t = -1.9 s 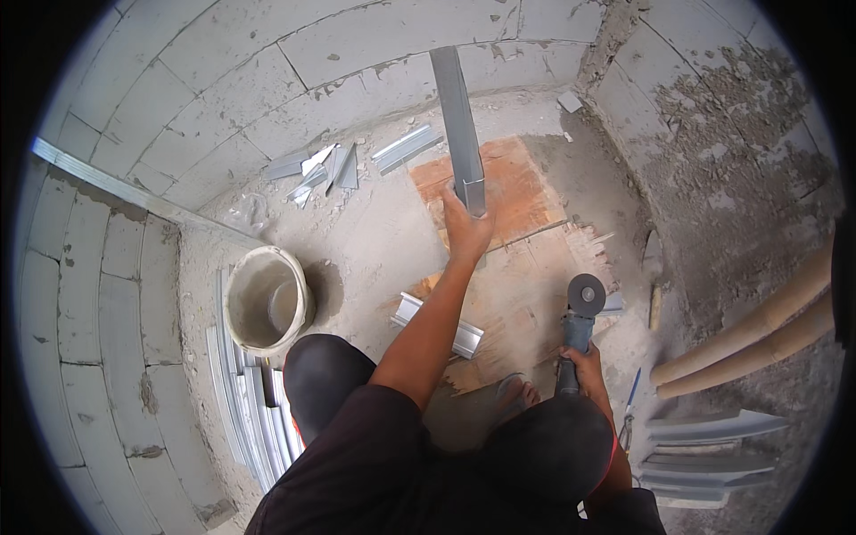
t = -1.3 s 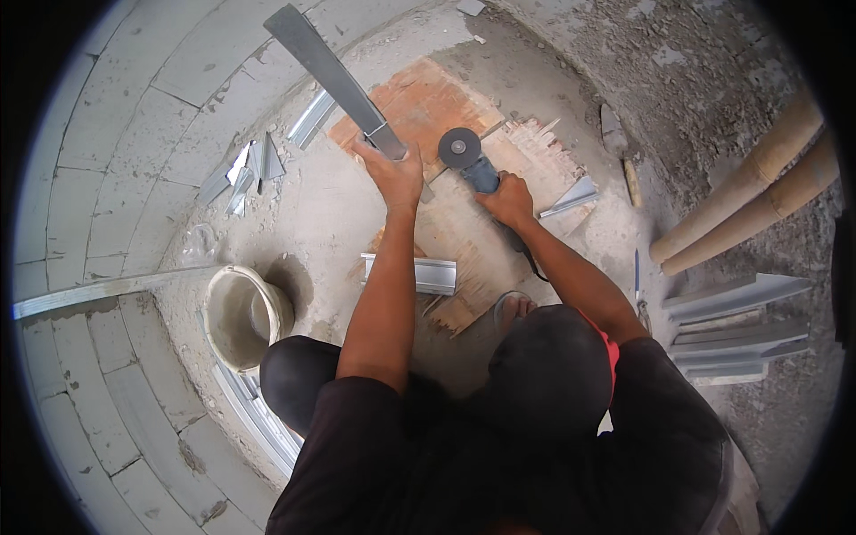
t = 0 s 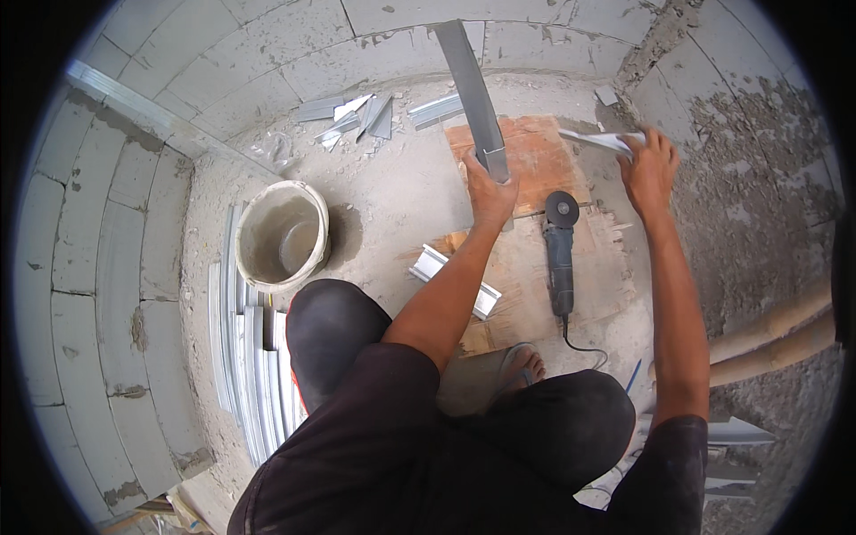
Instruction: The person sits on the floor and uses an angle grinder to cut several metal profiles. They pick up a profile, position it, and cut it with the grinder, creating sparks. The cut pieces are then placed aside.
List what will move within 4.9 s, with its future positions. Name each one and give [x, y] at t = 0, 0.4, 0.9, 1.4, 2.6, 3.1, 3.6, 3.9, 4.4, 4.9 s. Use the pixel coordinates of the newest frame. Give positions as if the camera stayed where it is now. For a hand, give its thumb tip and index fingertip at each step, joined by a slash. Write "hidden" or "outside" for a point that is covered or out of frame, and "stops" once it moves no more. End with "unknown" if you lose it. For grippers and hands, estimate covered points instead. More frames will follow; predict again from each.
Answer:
metal profile with angled cut: [479, 114] [496, 114] [650, 223] [707, 384] [697, 503] [697, 498] [697, 498] [697, 498] hidden hidden
left hand: [512, 169]/[478, 148] [523, 159]/[498, 135] [672, 290]/[636, 245] [666, 416]/[676, 359] [648, 285]/[634, 263] [655, 269]/[641, 241] [692, 119]/[678, 68] [425, 291]/[421, 252] [339, 325]/[336, 320] [324, 387]/[289, 378]
right hand: [624, 159]/[626, 136] [596, 142]/[612, 115] [604, 313]/[646, 278] [643, 399]/[652, 390] [664, 517]/[665, 515] [639, 518]/[644, 523] [665, 413]/[650, 369] [584, 404]/[598, 372] [570, 367]/[553, 339] [524, 333]/[522, 286]

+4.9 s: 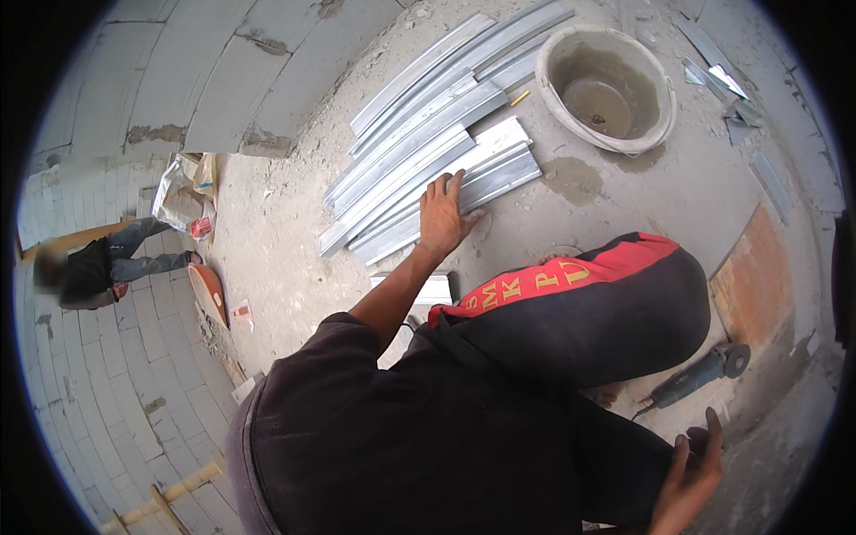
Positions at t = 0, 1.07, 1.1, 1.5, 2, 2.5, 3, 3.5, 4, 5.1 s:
long galvanized metal channel: [468, 197] [468, 197] [468, 197] [468, 197] [468, 197] [468, 197] [449, 190] [405, 119] [434, 70] [465, 197]
long galvanized metal channel: [417, 144] [417, 144] [417, 144] [416, 136] [415, 127] [441, 141] [404, 137] stops
left hand: [479, 213]/[462, 173] [447, 263]/[425, 226] [454, 258]/[431, 220] [504, 94]/[501, 82] [468, 84]/[475, 75] [471, 107]/[472, 93] [528, 168]/[531, 161] [366, 43]/[363, 36] outside/[333, 5] [538, 95]/[536, 88]
right hand: [685, 433]/[713, 407] [695, 402]/[713, 370] [696, 407]/[714, 373] [689, 432]/[713, 397] [686, 428]/[713, 405] [696, 414]/[716, 393] [696, 417]/[717, 395] [693, 418]/[716, 394] [699, 422]/[719, 394] [706, 416]/[720, 398]

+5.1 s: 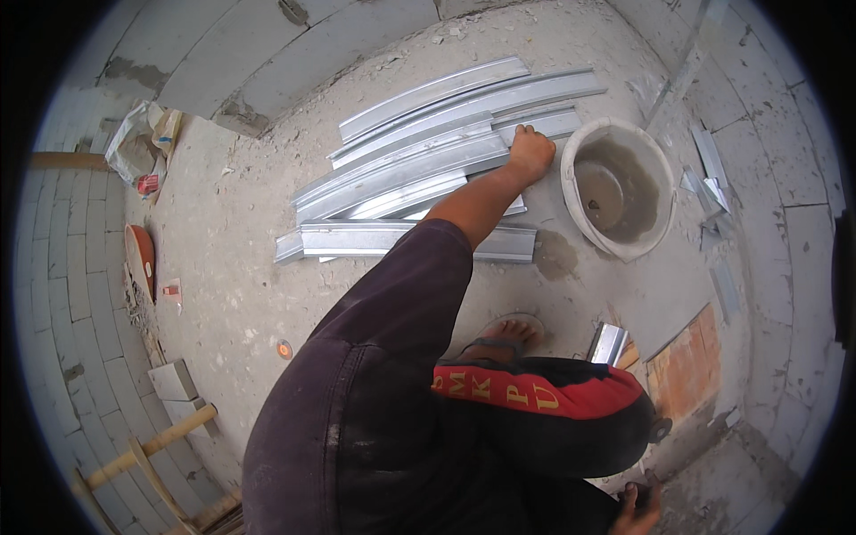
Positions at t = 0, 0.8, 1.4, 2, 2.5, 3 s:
long galvanized metal channel: [397, 170] [397, 170] [397, 170] [428, 141] [459, 115] [580, 125]
long galvanized metal channel: [515, 134] [515, 92] [495, 104] [536, 144] stops
left hand: [539, 158]/[539, 150] [519, 108]/[515, 103] [531, 128]/[529, 111] [478, 121]/[485, 116] outside unknown
right hand: [634, 487]/[648, 472] [638, 476]/[651, 462] [636, 473]/[650, 458] [634, 470]/[651, 454] [635, 488]/[649, 472] [669, 481]/[683, 462]

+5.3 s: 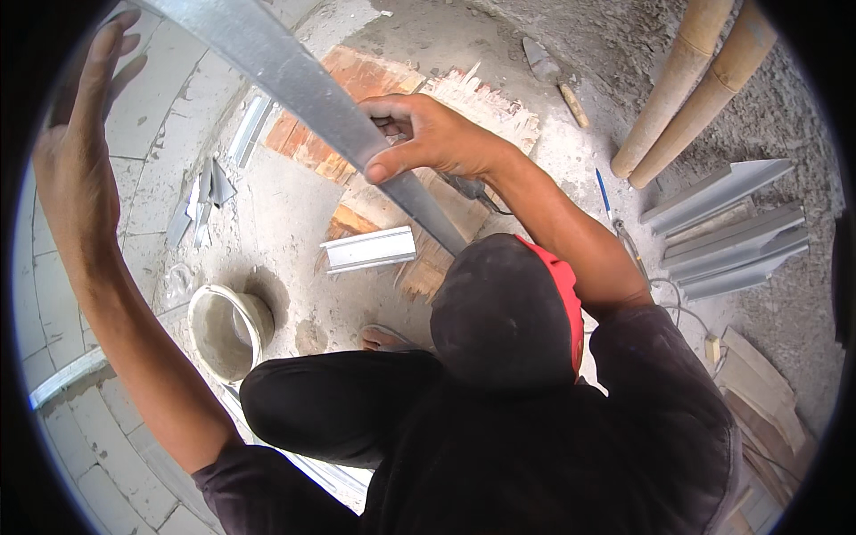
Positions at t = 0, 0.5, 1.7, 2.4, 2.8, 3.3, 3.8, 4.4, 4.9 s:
angle grinder: [468, 185] [468, 185] [482, 153] stops
short metal channel piece: [369, 250] [369, 250] [369, 250] [357, 249] [376, 251] [473, 185] [381, 89] [419, 65] [337, 117]
long galvanized metal channel: [314, 100] [310, 158] [300, 120] [262, 164] [306, 138] [355, 92] [363, 92] [289, 153] [270, 161]
left hand: [125, 28]/[147, 11] [286, 103]/[288, 99] [318, 93]/[316, 90] [262, 131]/[267, 108] [298, 116]/[310, 100] [289, 93]/[325, 79] [364, 152]/[282, 111] [314, 170]/[301, 150] [297, 180]/[293, 148]
right hand: [369, 175]/[352, 125] [380, 148]/[408, 108] [488, 188]/[513, 169] [386, 270]/[367, 235] [401, 269]/[379, 229] [480, 212]/[481, 179] [390, 116]/[379, 76] [412, 94]/[413, 67] [348, 152]/[372, 100]

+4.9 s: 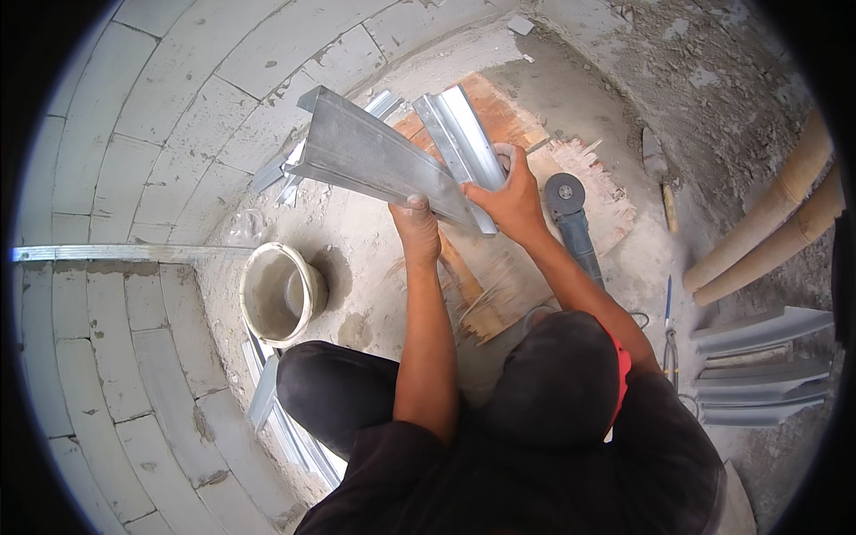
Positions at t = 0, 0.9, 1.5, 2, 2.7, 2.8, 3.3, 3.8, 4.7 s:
short metal channel piece: [461, 150] [391, 137] [386, 137] [364, 141] [401, 162] [401, 161] [412, 156] [450, 164] [456, 240]
long galvanized metal channel: [379, 160] [341, 139] [316, 120] [309, 110] [456, 225] [458, 224] [479, 214] [495, 224] [504, 252]
left hand: [414, 198]/[412, 163] [363, 207]/[385, 153] [410, 215]/[404, 194] [400, 178]/[382, 155] [414, 184]/[422, 175] [415, 180]/[423, 179] [392, 156]/[385, 161] [438, 140]/[432, 129] [494, 189]/[508, 164]
right hand: [464, 188]/[499, 147] [392, 201]/[425, 134] [386, 197]/[423, 131] [385, 200]/[413, 122] [487, 259]/[492, 249] [489, 259]/[495, 251] [493, 243]/[499, 245] [498, 235]/[513, 234] [496, 227]/[496, 226]

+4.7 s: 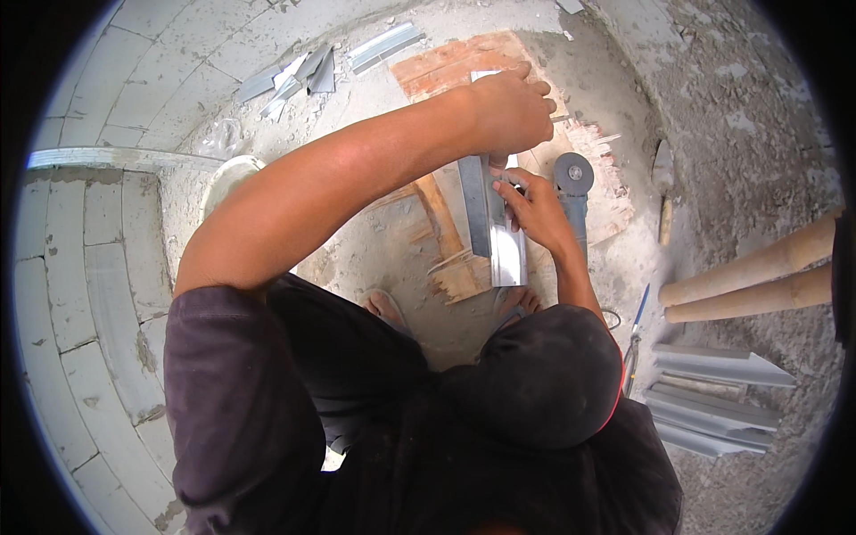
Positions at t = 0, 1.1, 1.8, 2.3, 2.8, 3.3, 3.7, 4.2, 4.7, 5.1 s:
short metal channel piece: [476, 187] [533, 130] [564, 159] [591, 166] [673, 79] [698, 90] [687, 77] [619, 85] [629, 108] [628, 105]
long galvanized metal channel: [503, 214] [508, 178] [491, 159] [507, 132] [576, 18] [647, 70] [636, 65] [572, 123] [564, 150] [558, 144]
left hand: [516, 146]/[539, 126] [519, 206]/[475, 188] [500, 205]/[467, 182] [504, 183]/[490, 182] [562, 136]/[544, 120] [588, 179]/[581, 122] [585, 177]/[576, 125] [556, 187]/[550, 127] [553, 193]/[550, 141] [564, 154]/[540, 144]
right hand: [502, 186]/[500, 185] [545, 137]/[555, 145] [568, 174]/[565, 175] [591, 184]/[586, 180] [659, 74]/[660, 61] [678, 66]/[671, 52] [677, 59]/[674, 57] [618, 93]/[620, 87] [618, 108]/[638, 114] [604, 117]/[649, 116]

